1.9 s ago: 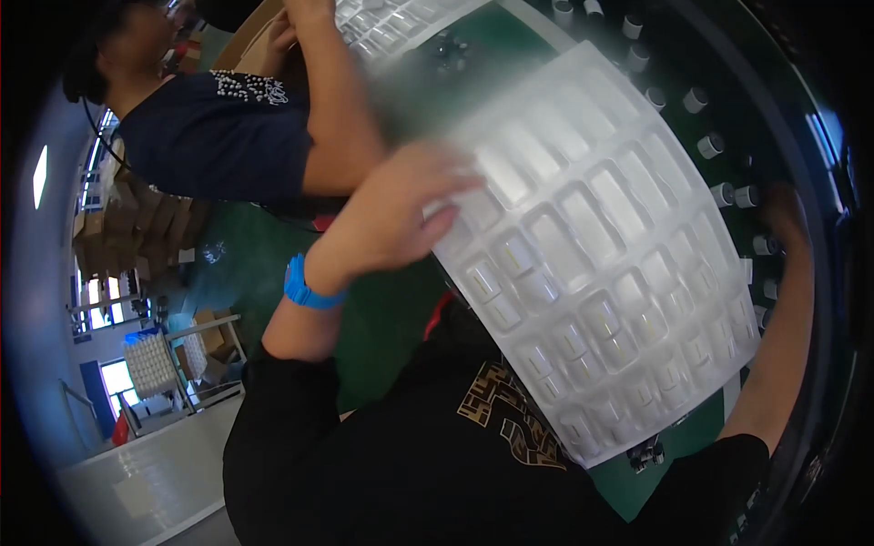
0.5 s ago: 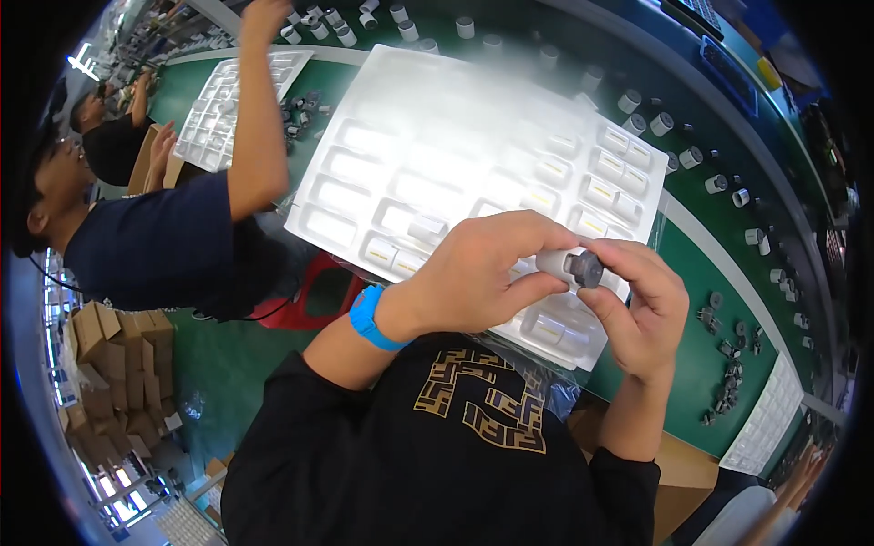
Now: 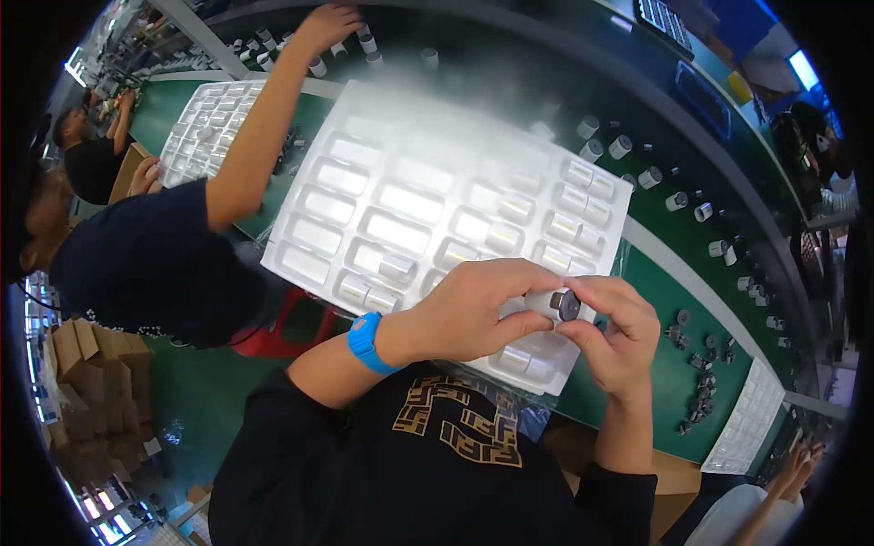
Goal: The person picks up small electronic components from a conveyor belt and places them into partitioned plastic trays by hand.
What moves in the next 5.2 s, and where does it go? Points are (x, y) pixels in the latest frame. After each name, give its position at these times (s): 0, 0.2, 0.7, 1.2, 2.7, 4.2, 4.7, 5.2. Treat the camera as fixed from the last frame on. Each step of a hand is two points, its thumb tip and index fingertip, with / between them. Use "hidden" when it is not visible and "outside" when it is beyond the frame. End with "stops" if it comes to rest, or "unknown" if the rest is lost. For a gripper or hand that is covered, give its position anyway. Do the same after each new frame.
white cylindrical housing: (545, 303) (663, 215) hidden hidden hidden hidden hidden hidden
dark gray plug insert: (567, 304) (676, 215) hidden hidden hidden hidden hidden hidden
white cylindrical housing: (354, 288) hidden hidden hidden (548, 335) hidden hidden hidden
white cylindrical housing: (397, 269) (397, 269) (397, 269) (397, 269) (397, 269) (397, 269) (568, 345) (565, 372)
dark gray plug insert: hidden hidden hidden hidden hidden hidden (641, 346) (590, 377)
left hand: (540, 328)/(558, 282) (504, 268)/(513, 216) (339, 238)/(334, 210) (357, 321)/(367, 288) (541, 350)/(565, 314) (414, 325)/(423, 281) (549, 363)/(578, 320) (558, 391)/(582, 349)
right hand: (565, 325)/(578, 286) (666, 230)/(676, 211) (596, 108)/(604, 100) (629, 138)/(630, 111) (571, 355)/(582, 318) (661, 136)/(661, 118) (625, 371)/(659, 310) (583, 392)/(597, 358)

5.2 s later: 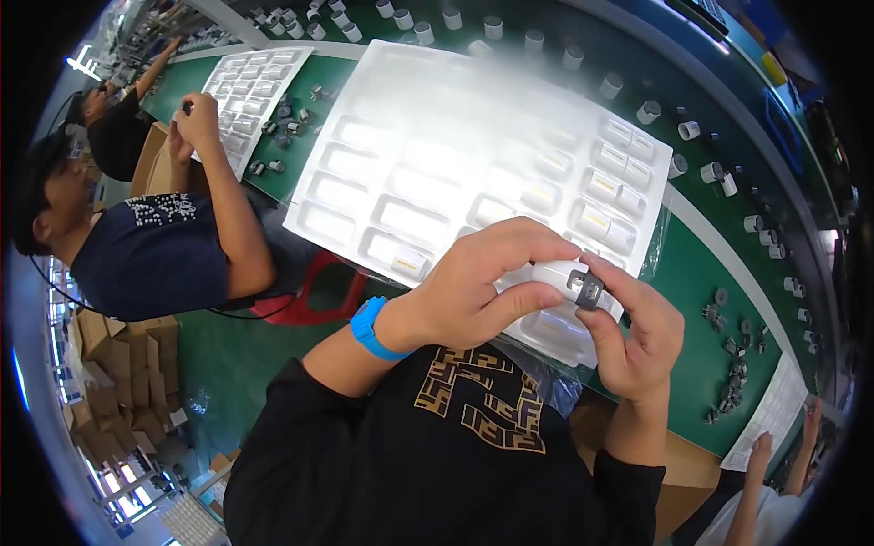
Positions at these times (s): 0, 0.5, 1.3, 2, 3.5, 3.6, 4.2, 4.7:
white cylindrical housing: (557, 278) (583, 271) hidden hidden hidden hidden hidden hidden
dark gray plug insert: (589, 289) (602, 274) hidden hidden hidden hidden hidden hidden
white cylindrical housing: (410, 262) (410, 262) (410, 262) (457, 261) (580, 313) (585, 311) (585, 318) (712, 208)
dark gray plug insert: hidden hidden hidden (705, 241) (595, 322) (600, 319) (600, 321) (718, 206)
left hand: (552, 300)/(574, 253) (579, 291)/(603, 246) (336, 205)/(335, 179) (450, 284)/(460, 245) (562, 324)/(587, 297) (567, 324)/(593, 297) (581, 328)/(605, 292) (451, 218)/(445, 176)
right hand: (584, 309)/(592, 265) (594, 297)/(608, 252) (706, 112)/(701, 95) (705, 247)/(711, 185) (579, 345)/(619, 316) (581, 347)/(622, 319) (590, 345)/(625, 310) (724, 208)/(741, 186)

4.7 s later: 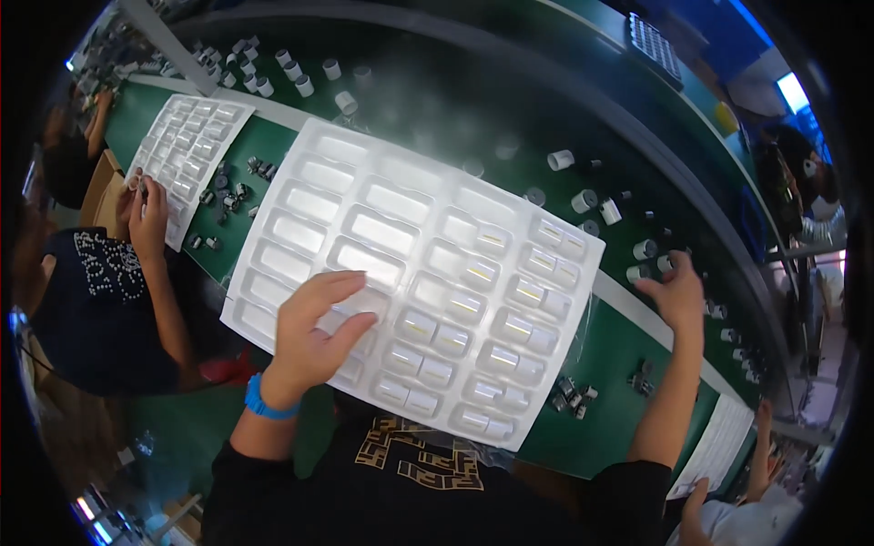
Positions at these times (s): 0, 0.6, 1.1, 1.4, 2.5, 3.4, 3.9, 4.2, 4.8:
white cylindrical housing: (418, 326) (418, 326) (502, 396) (482, 413) hidden hidden hidden hidden hidden
dark gray plug insert: hidden hidden (569, 398) (516, 400) hidden hidden hidden hidden hidden
white cylindrical housing: (402, 359) (402, 359) (402, 359) (402, 359) (402, 359) (391, 340) (425, 352) (460, 363) (482, 376)
dark gray plug insert: hidden hidden hidden hidden hidden (615, 328) (622, 317) (606, 346) (515, 367)
left hand: (372, 319)/(366, 283) (418, 336)/(428, 301) (485, 399)/(505, 360) (484, 417)/(508, 383) (393, 370)/(409, 342) (390, 361)/(393, 324) (428, 379)/(433, 340) (455, 392)/(463, 347) (475, 412)/(493, 372)
right hand: (650, 274)/(671, 250) (643, 176)/(648, 159) (548, 418)/(578, 376) (508, 421)/(528, 391) (660, 316)/(677, 297) (634, 351)/(632, 333) (627, 340)/(639, 319) (603, 375)/(619, 341) (514, 409)/(524, 372)

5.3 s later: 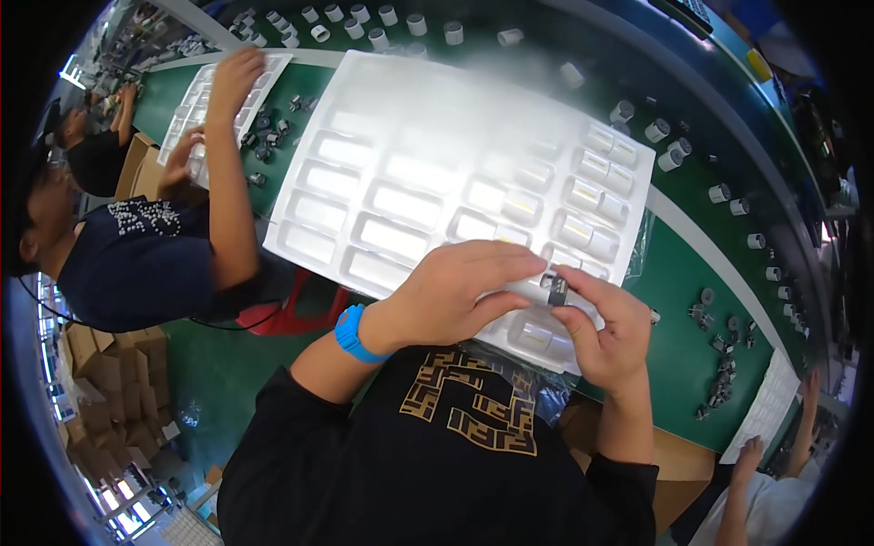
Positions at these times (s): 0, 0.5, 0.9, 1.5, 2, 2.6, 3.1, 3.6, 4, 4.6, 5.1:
white cylindrical housing: (530, 287) (573, 263) (688, 197) hidden hidden hidden hidden hidden hidden hidden hidden
dark gray plug insert: (554, 289) (593, 260) (698, 194) hidden hidden hidden hidden hidden hidden hidden hidden
white cylindrical housing: (449, 303) (449, 303) (449, 303) (495, 298) (541, 292) (538, 309) (705, 209) hidden hidden hidden hidden
dark gray plug insert: hidden hidden hidden (621, 55) (575, 296) (554, 309) (716, 206) hidden hidden hidden hidden
white cylindrical housing: (545, 147) (545, 147) (545, 147) (545, 147) (545, 147) (545, 147) (545, 147) (543, 120) (526, 157) (561, 283) (564, 301)
dark gray plug insert: hidden hidden hidden hidden hidden hidden hidden (602, 67) (620, 114) (595, 291) (589, 306)
left hand: (520, 300)/(543, 261) (561, 280)/(578, 227) (395, 219)/(387, 180) (448, 330)/(459, 292) (542, 312)/(559, 264) (528, 324)/(553, 284) (535, 153)/(538, 130) (534, 144)/(534, 116) (531, 184)/(528, 138) (558, 309)/(574, 263) (555, 325)/(577, 281)
right hand: (556, 307)/(563, 269) (607, 264)/(614, 226) (707, 171)/(716, 149) (620, 68)/(615, 47) (568, 320)/(591, 277) (541, 335)/(558, 287) (713, 210)/(719, 201) (609, 74)/(607, 54) (613, 136)/(617, 91) (586, 313)/(614, 269) (584, 328)/(602, 288)

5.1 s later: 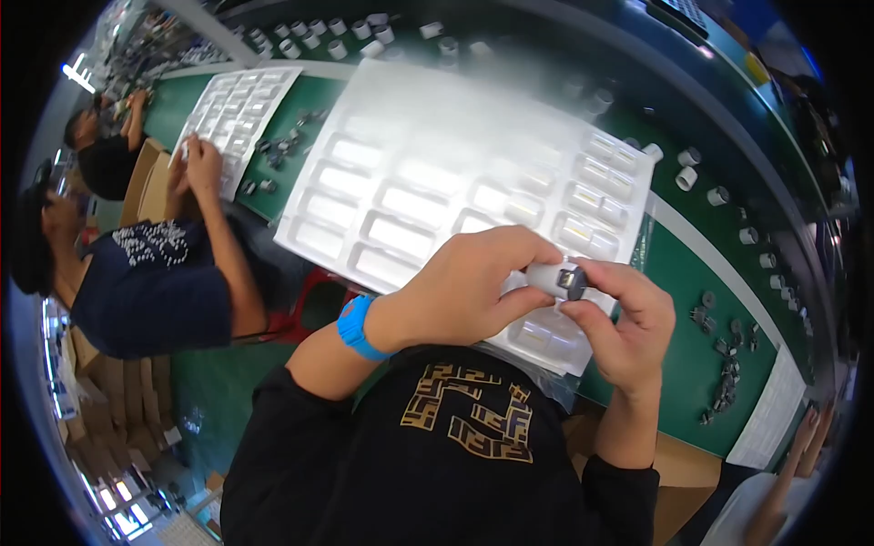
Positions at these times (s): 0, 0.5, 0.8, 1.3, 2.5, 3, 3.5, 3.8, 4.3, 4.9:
white cylindrical housing: (548, 278) (704, 209) (693, 215) hidden hidden hidden hidden hidden hidden hidden
dark gray plug insert: (572, 283) (712, 207) (700, 215) hidden hidden hidden hidden hidden hidden hidden
white cylindrical housing: (534, 180) hidden hidden hidden (584, 303) (591, 323) (731, 221) (723, 223) hidden hidden
dark gray plug insert: hidden hidden hidden hidden (660, 319) (619, 330) (745, 224) (731, 220) hidden hidden
white cylindrical housing: (522, 209) (522, 209) (522, 209) (522, 209) (522, 209) (522, 209) (522, 209) (522, 209) (522, 209) (578, 307)
left hand: (540, 301)/(557, 257) (660, 168)/(665, 143) (638, 156)/(640, 147) (638, 142)/(646, 135) (580, 326)/(599, 268) (585, 336)/(614, 298) (629, 324)/(651, 256) (511, 258)/(509, 199) (507, 237)/(513, 187) (596, 325)/(615, 281)
right hand: (569, 304)/(582, 263) (706, 213)/(714, 203) (701, 201)/(716, 184) (592, 93)/(591, 82) (650, 347)/(672, 292) (615, 351)/(631, 309) (733, 241)/(745, 226) (729, 200)/(747, 165) (648, 81)/(643, 69) (666, 356)/(696, 311)

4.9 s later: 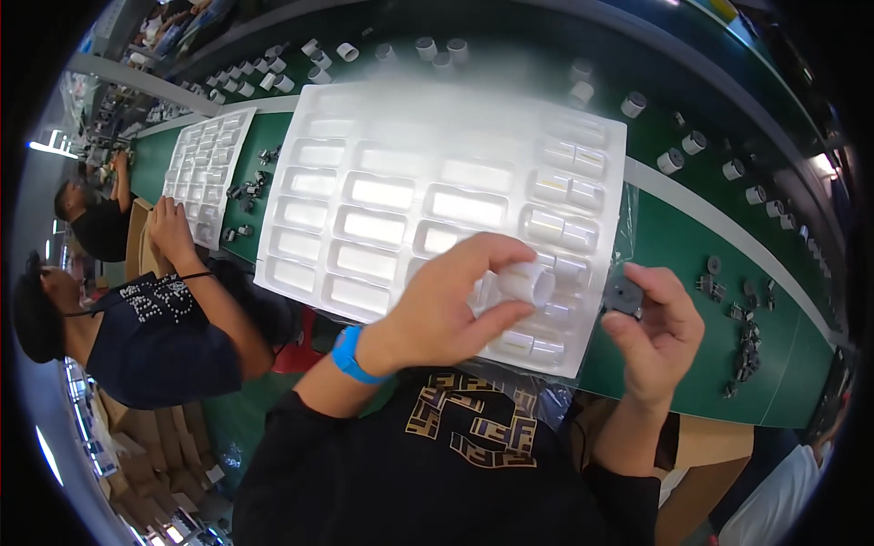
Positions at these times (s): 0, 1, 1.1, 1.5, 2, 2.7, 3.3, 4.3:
white cylindrical housing: (524, 283) (544, 306) (549, 312) (564, 313) (673, 201) hidden hidden hidden
dark gray plug insert: (623, 296) (564, 311) (567, 317) (580, 313) (692, 208) hidden hidden hidden
white cylindrical housing: (472, 250) (472, 250) (472, 250) (472, 250) (465, 248) (454, 245) (535, 313) (537, 330)
dark gray plug insert: hidden hidden hidden hidden hidden hidden (608, 320) (561, 340)
left hand: (515, 301)/(522, 255) (526, 314)/(534, 305) (528, 318)/(536, 309) (541, 319)/(554, 310) (517, 269)/(530, 232) (449, 268)/(453, 230) (524, 331)/(533, 292) (526, 351)/(545, 317)
right hand: (604, 323)/(629, 271) (556, 340)/(561, 292) (557, 344)/(561, 298) (572, 341)/(573, 304) (682, 227)/(689, 214) (667, 311)/(659, 277) (588, 348)/(618, 298) (551, 366)/(576, 322)

